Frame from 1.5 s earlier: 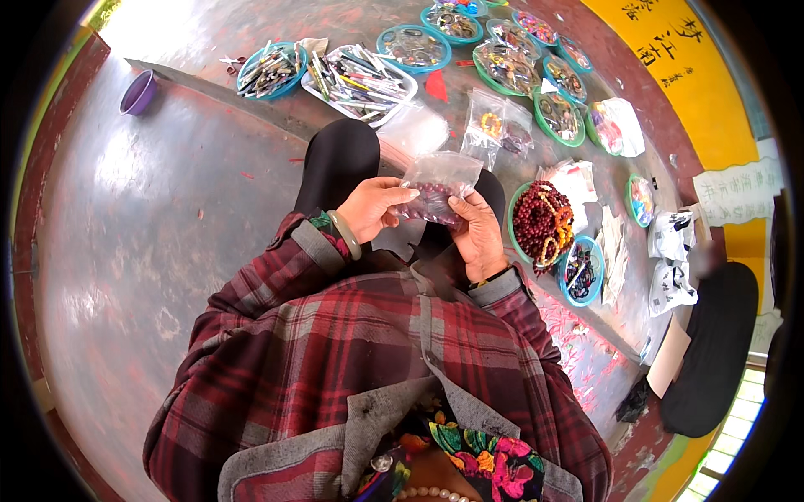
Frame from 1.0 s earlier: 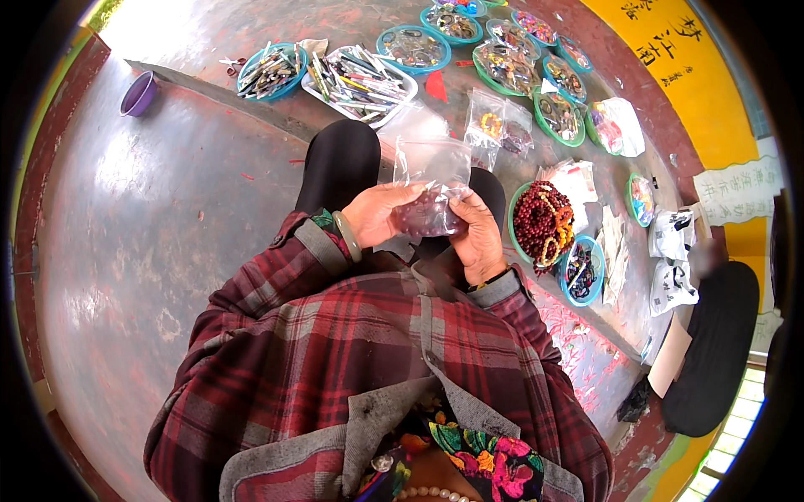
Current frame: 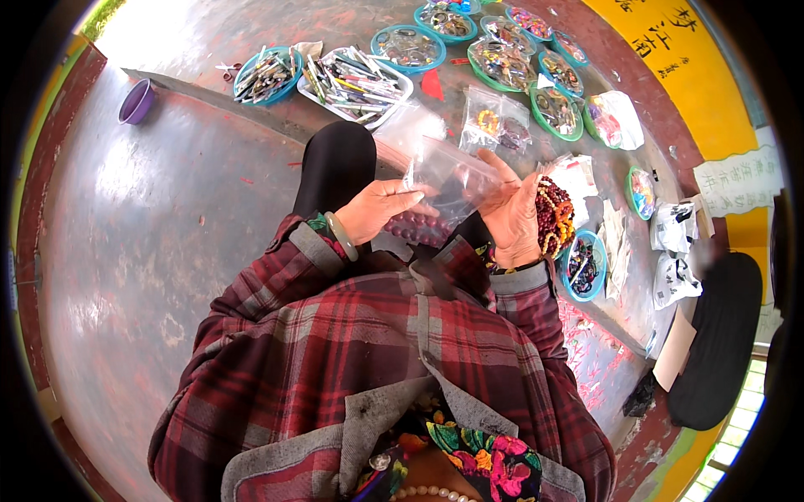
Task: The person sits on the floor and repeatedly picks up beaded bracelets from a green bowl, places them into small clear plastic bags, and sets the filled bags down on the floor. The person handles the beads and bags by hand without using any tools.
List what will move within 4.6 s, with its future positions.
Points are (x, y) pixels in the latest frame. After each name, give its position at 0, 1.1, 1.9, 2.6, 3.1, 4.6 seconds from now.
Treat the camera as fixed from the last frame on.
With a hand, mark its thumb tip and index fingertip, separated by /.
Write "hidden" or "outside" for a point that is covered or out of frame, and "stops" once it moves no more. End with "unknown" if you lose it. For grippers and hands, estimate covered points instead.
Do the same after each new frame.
clear bag with dark red bead bracelet: (440, 195) (453, 210) (412, 148) (428, 157) (495, 132) (481, 151)
left hand: (418, 197)/(436, 195) (419, 214)/(434, 210) (383, 149)/(412, 136) (375, 122)/(407, 119) (369, 115)/(408, 126) (398, 127)/(423, 148)
right hand: (522, 171)/(479, 154) (462, 172)/(458, 179) (442, 188)/(429, 171) (469, 176)/(463, 172) (526, 147)/(524, 147) (525, 253)/(519, 251)

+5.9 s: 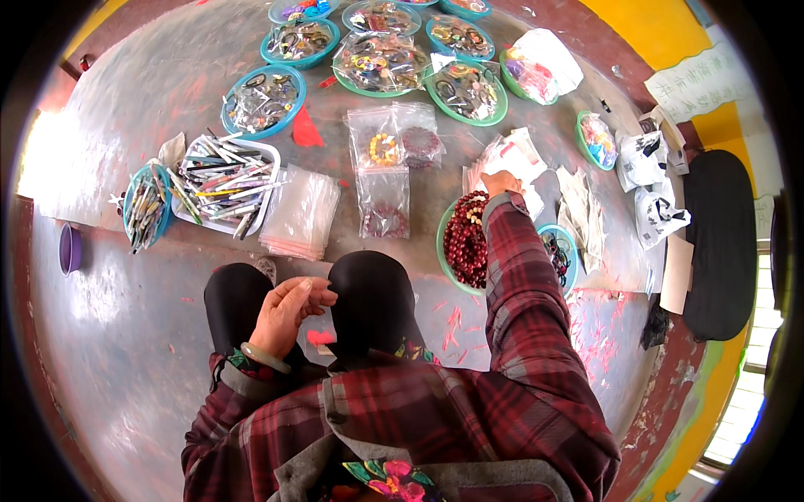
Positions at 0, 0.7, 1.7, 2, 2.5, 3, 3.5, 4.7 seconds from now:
small clear zip bag: (484, 169) (484, 169) (461, 186) (279, 287) (268, 344) (288, 337) (310, 338) (313, 347)
left hand: (304, 282)/(324, 285) (311, 283)/(329, 285) (308, 284)/(323, 284) (284, 336)/(293, 327) (281, 353)/(293, 351) (289, 357)/(302, 358) (308, 369)/(310, 372) (292, 346)/(294, 334)
right hand: (484, 176)/(496, 179) (486, 184)/(495, 186) (461, 214)/(456, 216) (312, 330)/(310, 320) (297, 370)/(294, 354) (316, 335)/(311, 331) (336, 322)/(334, 313) (431, 280)/(437, 274)

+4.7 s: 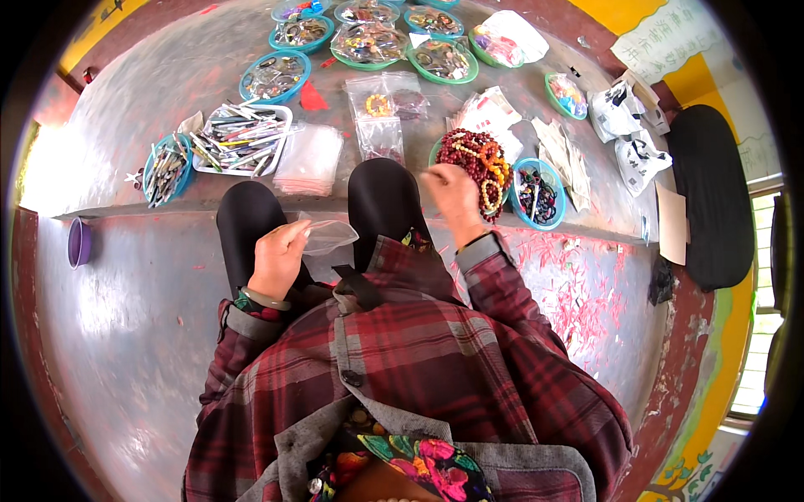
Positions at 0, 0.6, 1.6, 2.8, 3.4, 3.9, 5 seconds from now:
small clear zip bag: (324, 235) (324, 220) (330, 223) (311, 215) (312, 202) (307, 226) (315, 229)
tan wooden bead bracelet: (490, 196) (492, 189) (310, 232) (300, 264) (309, 242) (311, 268) (294, 264)
left hand: (305, 233)/(308, 223) (299, 218)/(300, 208) (310, 215)/(316, 210) (255, 181)/(284, 179) (291, 210)/(311, 197) (272, 206)/(299, 190) (284, 215)/(312, 204)
right hand: (425, 179)/(430, 177) (492, 196)/(497, 198) (351, 196)/(341, 184) (345, 228)/(331, 213) (339, 202)/(330, 201) (346, 228)/(332, 226) (378, 179)/(360, 184)

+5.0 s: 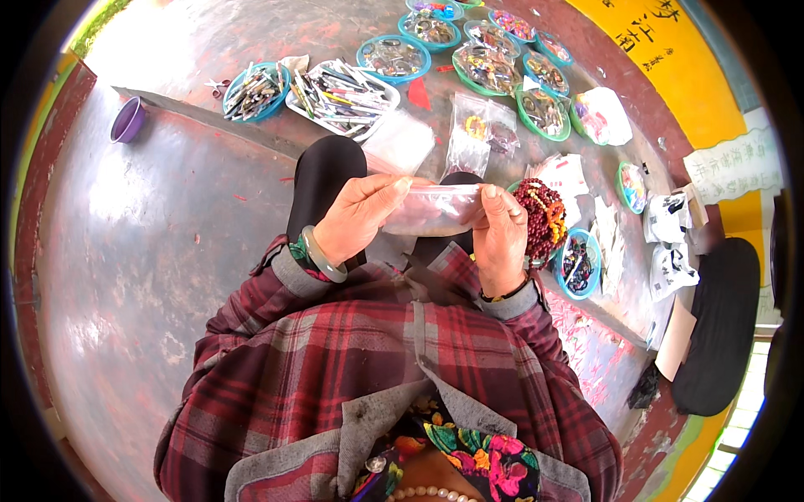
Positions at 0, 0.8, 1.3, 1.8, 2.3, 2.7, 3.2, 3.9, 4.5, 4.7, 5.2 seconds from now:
clear bag with dark red bead bracelet: (466, 157) (466, 157) (466, 157) (466, 157) (466, 157) (467, 151) (460, 152) (454, 168) (455, 161) stops
small clear zip bag: (433, 208) (434, 160) (522, 133) (498, 160) (492, 170) stops
tan wooden bead bracelet: (433, 227) (472, 187) (528, 151) (499, 170) (490, 179) (496, 167) (496, 167) (494, 178) (490, 183) stops
left hand: (405, 182)/(430, 186) (365, 128)/(390, 130) (385, 145)/(407, 156) (396, 149)/(415, 164) (400, 152)/(417, 167) (402, 159)/(419, 172) (403, 166)/(417, 177) stops
right hand: (493, 192)/(473, 189) (485, 187)/(472, 177) (544, 163)/(536, 158) (505, 178)/(502, 174) (493, 181)/(500, 186) (447, 163)/(461, 166) (443, 157)/(443, 161) (486, 183)/(488, 186) (461, 183)/(462, 180) stops

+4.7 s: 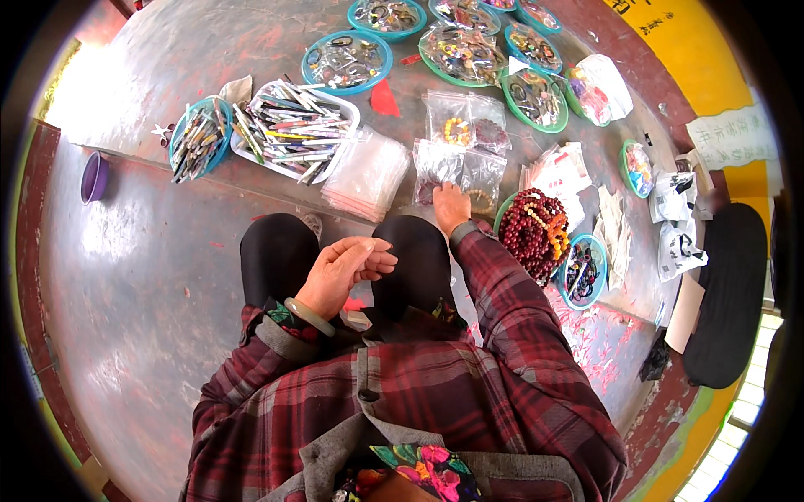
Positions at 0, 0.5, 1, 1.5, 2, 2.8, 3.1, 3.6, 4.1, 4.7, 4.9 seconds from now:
clear plastic bag with red print: hidden hidden (567, 169) (567, 169) (567, 169) (567, 167) (562, 169) (578, 176) (471, 219) (392, 284) (385, 287)
left hand: (366, 241)/(385, 246) (364, 241)/(385, 246) (396, 249)/(400, 264) (418, 274)/(417, 277) (421, 275)/(421, 281) (428, 274)/(426, 282) (427, 270)/(423, 284) (431, 265)/(425, 280) (390, 235)/(406, 236) (335, 283)/(354, 283) (323, 285)/(347, 283)
right hand: (440, 198)/(440, 195) (445, 200)/(446, 196) (547, 267)/(547, 272) (579, 230)/(578, 229) (543, 182)/(548, 183) (548, 178)/(552, 173) (545, 179)/(545, 182) (592, 182)/(588, 181) (532, 220)/(527, 216) (471, 275)/(461, 271) (462, 284)/(451, 280)

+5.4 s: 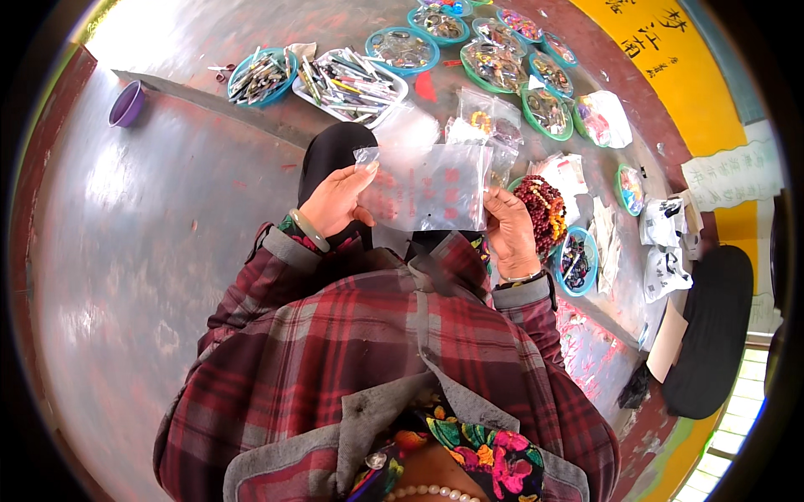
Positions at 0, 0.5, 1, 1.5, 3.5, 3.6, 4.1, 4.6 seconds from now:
clear plastic bag with red print: (425, 187) (426, 182) (424, 190) (416, 190) (418, 214) stops
left hand: (371, 165)/(388, 174) (374, 161)/(383, 155) (431, 196)/(418, 179) (414, 190)/(412, 189) (404, 191)/(399, 192) (404, 192)/(398, 192) (403, 193)/(399, 192) (400, 190)/(392, 193)
right hand: (485, 192)/(481, 193) (474, 198)/(468, 192) (426, 203)/(434, 206) (425, 201)/(433, 210) (533, 270)/(529, 271) (533, 267)/(529, 266) (536, 259)/(535, 262) (561, 234)/(562, 231)

